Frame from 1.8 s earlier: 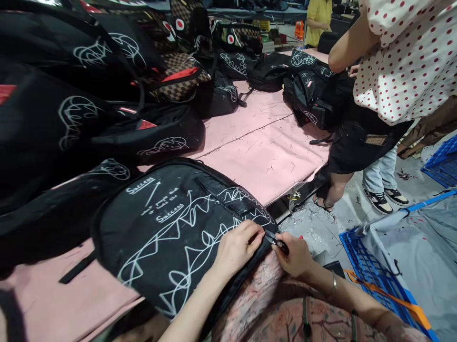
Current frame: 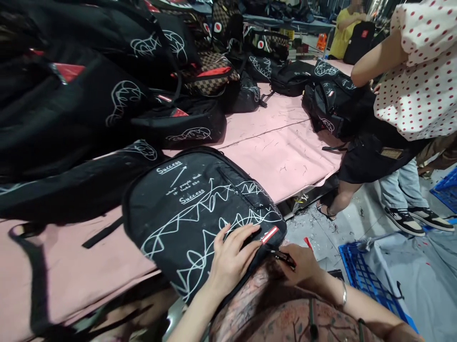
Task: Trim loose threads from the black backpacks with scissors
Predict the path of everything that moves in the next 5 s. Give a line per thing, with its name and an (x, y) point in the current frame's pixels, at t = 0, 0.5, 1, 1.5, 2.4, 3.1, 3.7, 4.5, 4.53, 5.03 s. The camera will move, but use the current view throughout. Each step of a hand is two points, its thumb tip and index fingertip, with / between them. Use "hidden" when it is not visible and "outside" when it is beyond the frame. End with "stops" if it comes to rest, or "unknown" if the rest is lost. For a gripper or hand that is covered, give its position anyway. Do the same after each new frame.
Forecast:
black backpack with white "Success" scribble print: (201, 217) (197, 219) (198, 226) (195, 226) (193, 230) (193, 232) (196, 231) (196, 231) (196, 231) (192, 232)
small thread scissors with red ribbon: (281, 256) (279, 254) (284, 232) (289, 212) (284, 212) (285, 213) (282, 214) (276, 220) stops
left hand: (253, 248)/(260, 246) (252, 248)/(258, 246) (263, 278)/(271, 277) (255, 272)/(261, 272) (247, 270)/(253, 272) (240, 263)/(247, 262) (253, 237)/(258, 242) (253, 237)/(257, 241) (253, 237)/(257, 241) (247, 239)/(253, 243)
right hand: (280, 263)/(277, 253) (273, 255)/(271, 253) unknown

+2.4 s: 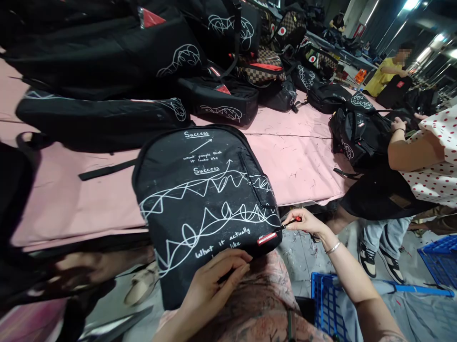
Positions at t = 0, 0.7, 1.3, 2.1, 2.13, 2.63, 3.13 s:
small thread scissors with red ribbon: (290, 221) (290, 223) (287, 223) (281, 227) (281, 227) (278, 229) (292, 223)
left hand: (244, 269)/(248, 273) (238, 259)/(243, 261) (255, 236)/(257, 243) (255, 236)/(257, 242) (255, 236)/(257, 242) (252, 236)/(255, 242) (249, 297)/(264, 281)
right hand: (287, 230)/(285, 226) (286, 230)/(285, 227) (282, 232)/(282, 227) (276, 235)/(275, 230) (275, 236)/(275, 230) (272, 239)/(272, 233) (290, 229)/(289, 220)

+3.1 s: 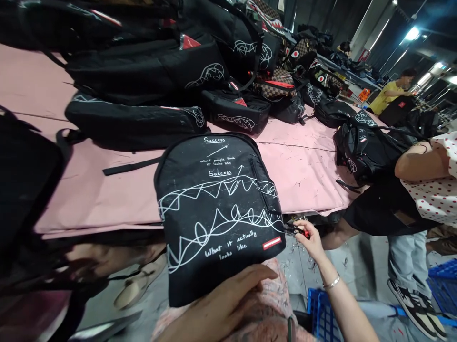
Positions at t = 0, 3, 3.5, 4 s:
black backpack with white "Success" scribble print: (220, 214) (225, 206) (230, 236) (228, 229)
small thread scissors with red ribbon: (297, 230) (286, 178) (300, 200) (300, 189)
left hand: (256, 298)/(271, 283) (174, 170)/(164, 163) (152, 232)/(158, 242) (164, 239)/(178, 236)
right hand: (295, 236)/(294, 227) (272, 180)/(277, 182) (287, 203)/(290, 206) (290, 192)/(287, 194)

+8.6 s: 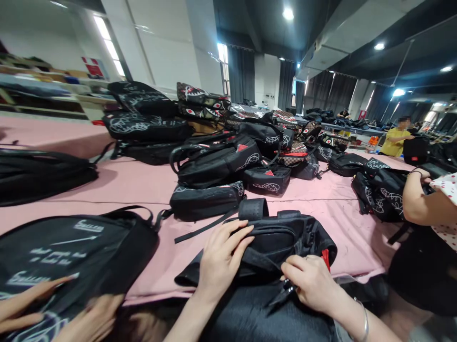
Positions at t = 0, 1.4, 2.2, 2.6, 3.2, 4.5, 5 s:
black backpack with white "Success" scribble print: (264, 276) (271, 282) (275, 264) (273, 274) (269, 266) hidden (296, 236)
small thread scissors with red ribbon: (281, 295) (316, 274) (318, 238) (326, 243) (323, 255) hidden (332, 244)
left hand: (248, 239)/(253, 229) (292, 262)/(301, 244) (237, 238)/(239, 243) (239, 233)/(235, 238) (322, 253)/(321, 249) unknown
right hand: (288, 276)/(281, 275) (313, 258)/(304, 252) (312, 236)/(313, 240) (319, 239)/(314, 245) (320, 255)/(316, 258) unknown

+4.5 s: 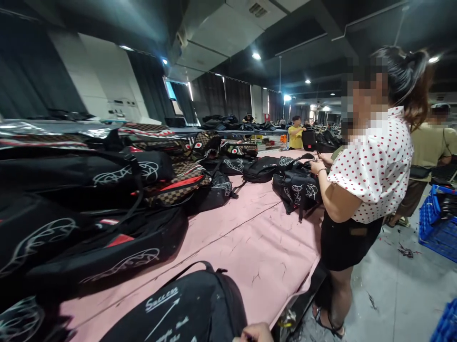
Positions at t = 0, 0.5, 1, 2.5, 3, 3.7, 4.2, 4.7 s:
black backpack with white "Success" scribble print: hidden (197, 339) outside outside outside outside outside outside
small thread scissors with red ribbon: hidden (260, 295) outside outside outside outside outside outside

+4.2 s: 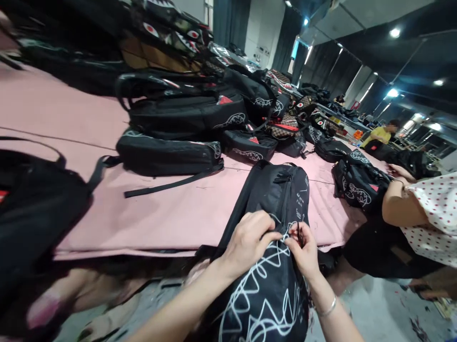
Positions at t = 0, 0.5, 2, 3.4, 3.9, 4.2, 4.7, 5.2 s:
black backpack with white "Success" scribble print: (266, 256) (289, 263) (294, 262) (245, 239) (243, 239) (243, 244) (272, 224) (268, 239)
small thread scissors with red ribbon: (299, 235) (319, 278) hidden (323, 264) (301, 248) (309, 256) (322, 270) (260, 279)
left hand: (278, 233)/(272, 239) (291, 279)/(302, 272) (301, 276)/(303, 283) (198, 198)/(199, 198) unknown
right hand: (285, 241)/(291, 237) (305, 278)/(310, 279) (316, 268)/(319, 265) (324, 254)/(316, 257) (298, 244)/(293, 238) unknown

